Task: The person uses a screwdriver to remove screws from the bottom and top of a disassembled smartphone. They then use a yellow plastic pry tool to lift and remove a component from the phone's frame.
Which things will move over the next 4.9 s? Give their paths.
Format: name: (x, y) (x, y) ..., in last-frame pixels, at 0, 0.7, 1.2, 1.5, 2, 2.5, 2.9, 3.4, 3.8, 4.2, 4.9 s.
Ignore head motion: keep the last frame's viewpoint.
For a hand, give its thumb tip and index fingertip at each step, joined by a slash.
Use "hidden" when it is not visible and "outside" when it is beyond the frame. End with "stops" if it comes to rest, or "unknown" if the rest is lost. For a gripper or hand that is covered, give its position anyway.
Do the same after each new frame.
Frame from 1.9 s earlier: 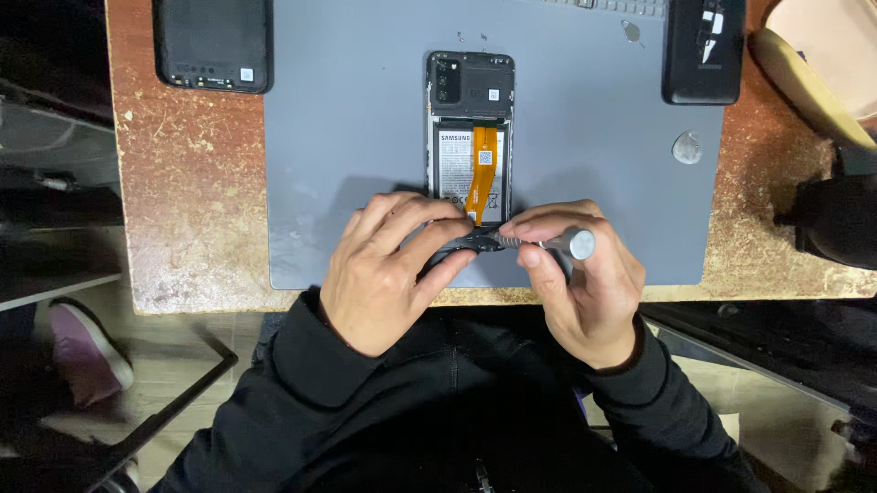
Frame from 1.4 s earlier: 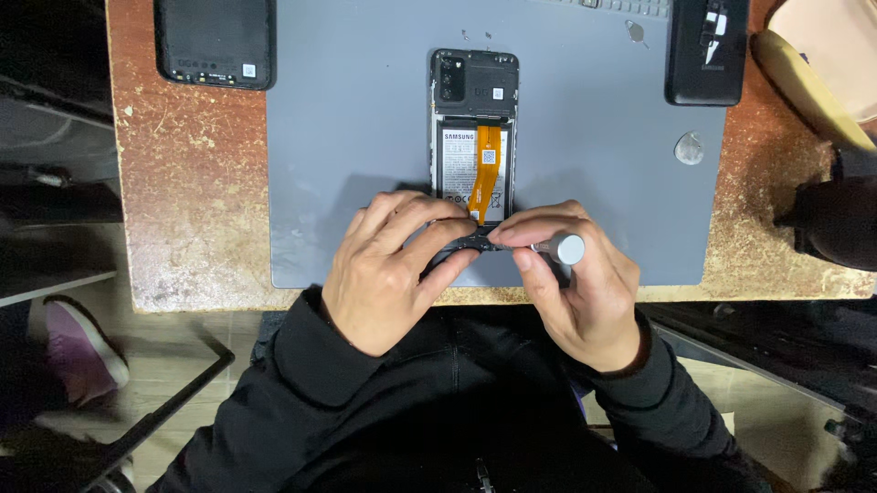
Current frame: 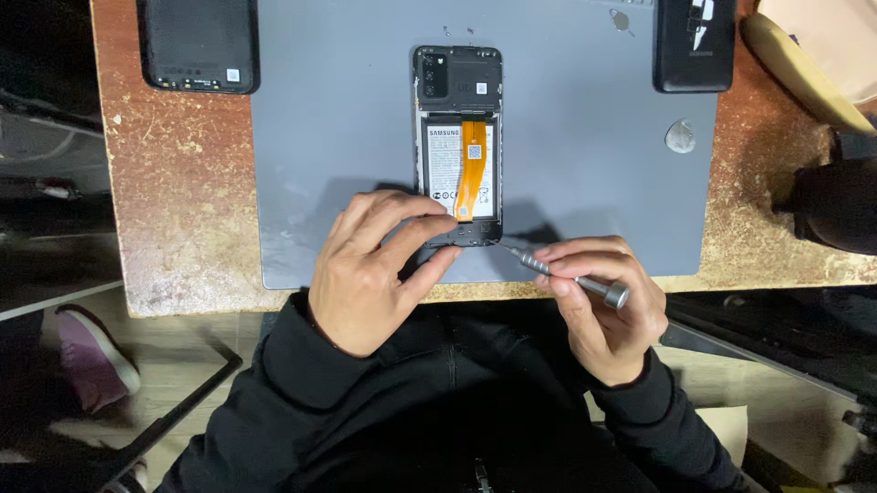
silver precision screwdriver: (565, 275) (562, 293) (553, 290) (546, 288) (546, 283) (542, 284) (546, 283) (553, 282) (560, 280) (567, 280) (572, 256)
left hand: (456, 241)/(449, 222) (459, 241)/(452, 222) (460, 241)/(451, 222) (460, 241)/(454, 222) (464, 240)/(457, 221) (465, 239)/(456, 226) (465, 246)/(441, 229) (495, 245)/(486, 232) (504, 239)/(499, 234) (504, 229)/(496, 241) (443, 21)/(443, 35)
right hand: (555, 273)/(558, 267) (557, 295)/(564, 295) (535, 300)/(549, 293) (525, 294)/(542, 277) (539, 287)/(539, 274) (527, 290)/(538, 269) (536, 286)/(539, 269) (546, 286)/(550, 269) (550, 283)/(553, 268) (555, 283)/(557, 268) (600, 251)/(576, 238)

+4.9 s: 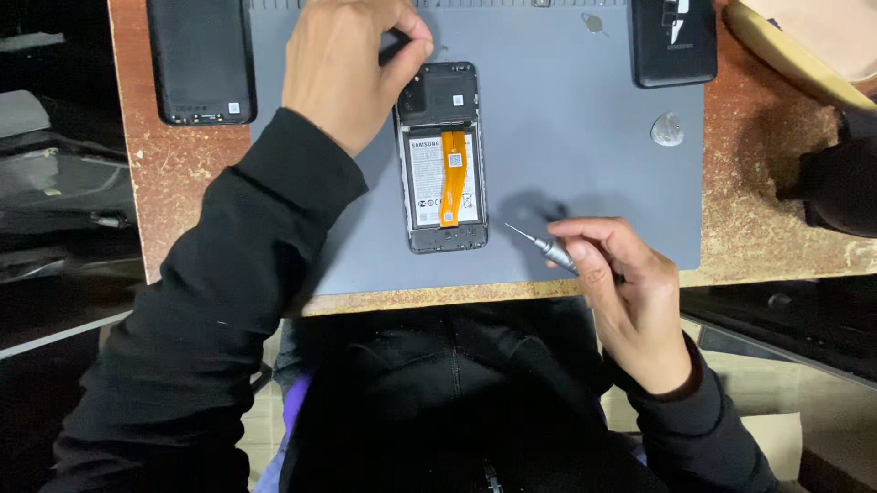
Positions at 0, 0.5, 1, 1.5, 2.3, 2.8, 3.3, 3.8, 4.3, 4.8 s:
silver precision screwdriver: (554, 252) (559, 206) (549, 225) (512, 221) (483, 217) (479, 217) (482, 225) (490, 219) (486, 216) (490, 226)
left hand: (416, 39)/(415, 52) (403, 54)/(408, 56) (431, 232)/(421, 205) (432, 243)/(417, 229) (431, 239)/(413, 228) (421, 243)/(408, 222) (413, 245)/(398, 219) stops
right hand: (579, 245)/(556, 234) (585, 228)/(569, 219) (503, 243)/(507, 230) (483, 232)/(480, 213) (469, 236)/(486, 202) (470, 227)/(466, 204) (463, 240)/(459, 214) (461, 232)/(472, 210) (479, 227)/(489, 201) (464, 231)/(472, 211)

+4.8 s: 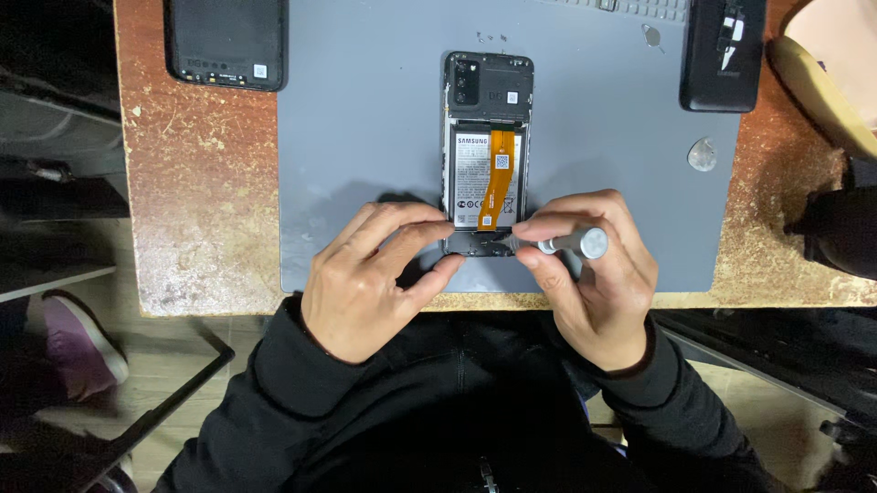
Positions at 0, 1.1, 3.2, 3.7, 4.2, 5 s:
silver precision screwdriver: (555, 244) hidden hidden hidden hidden (578, 249)
left hand: (460, 249)/(449, 226) (551, 47)/outside unknown
right hand: (526, 246)/(534, 225) outside unknown

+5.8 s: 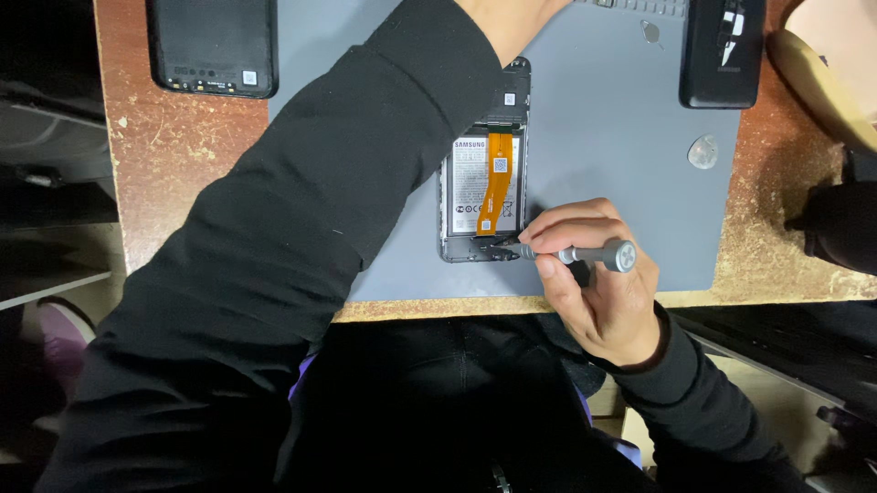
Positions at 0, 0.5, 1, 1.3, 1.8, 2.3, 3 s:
silver precision screwdriver: (574, 253) (616, 216) (599, 21) (589, 10) (649, 145) (618, 252) (613, 257)
right hand: (549, 254)/(559, 237) (589, 213)/(605, 202) (580, 30)/(573, 13) (565, 16)/(558, 6) (620, 147)/(615, 147) (604, 253)/(603, 239) (604, 264)/(599, 244)

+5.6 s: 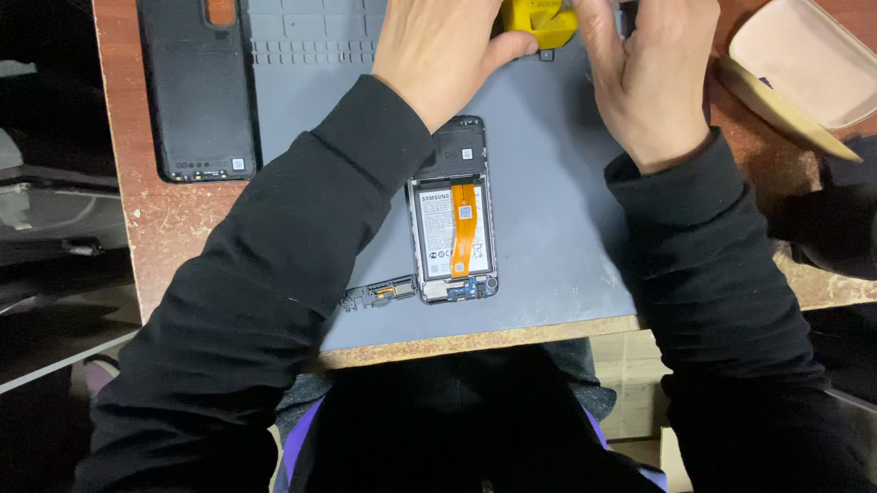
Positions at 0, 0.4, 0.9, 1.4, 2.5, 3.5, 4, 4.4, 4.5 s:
silver precision screwdriver: hidden hidden hidden hidden (494, 116) (444, 145) (425, 145) stops

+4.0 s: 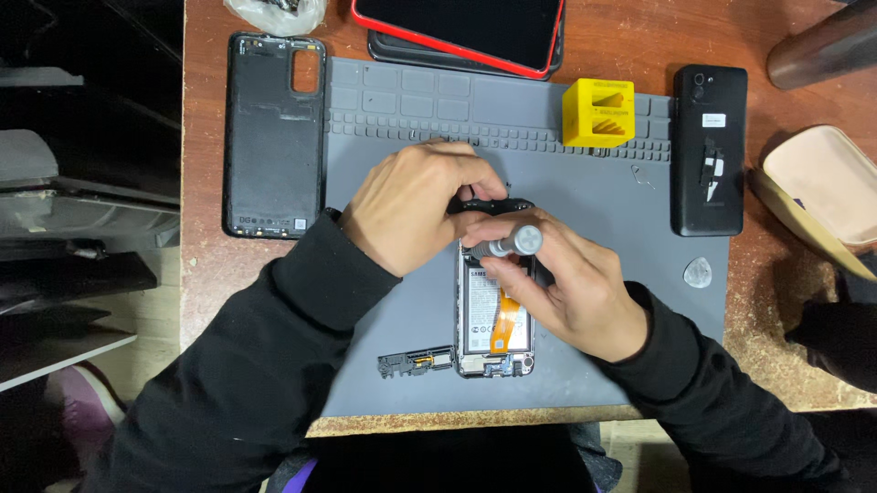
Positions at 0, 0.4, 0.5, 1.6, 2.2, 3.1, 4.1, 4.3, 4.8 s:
right hand: (487, 265)/(484, 231) (480, 269)/(481, 244) (480, 267)/(478, 240) (477, 265)/(466, 248) (475, 263)/(478, 238) (468, 273)/(476, 245) (468, 275)/(476, 239) (481, 258)/(483, 234) (492, 252)/(483, 237)

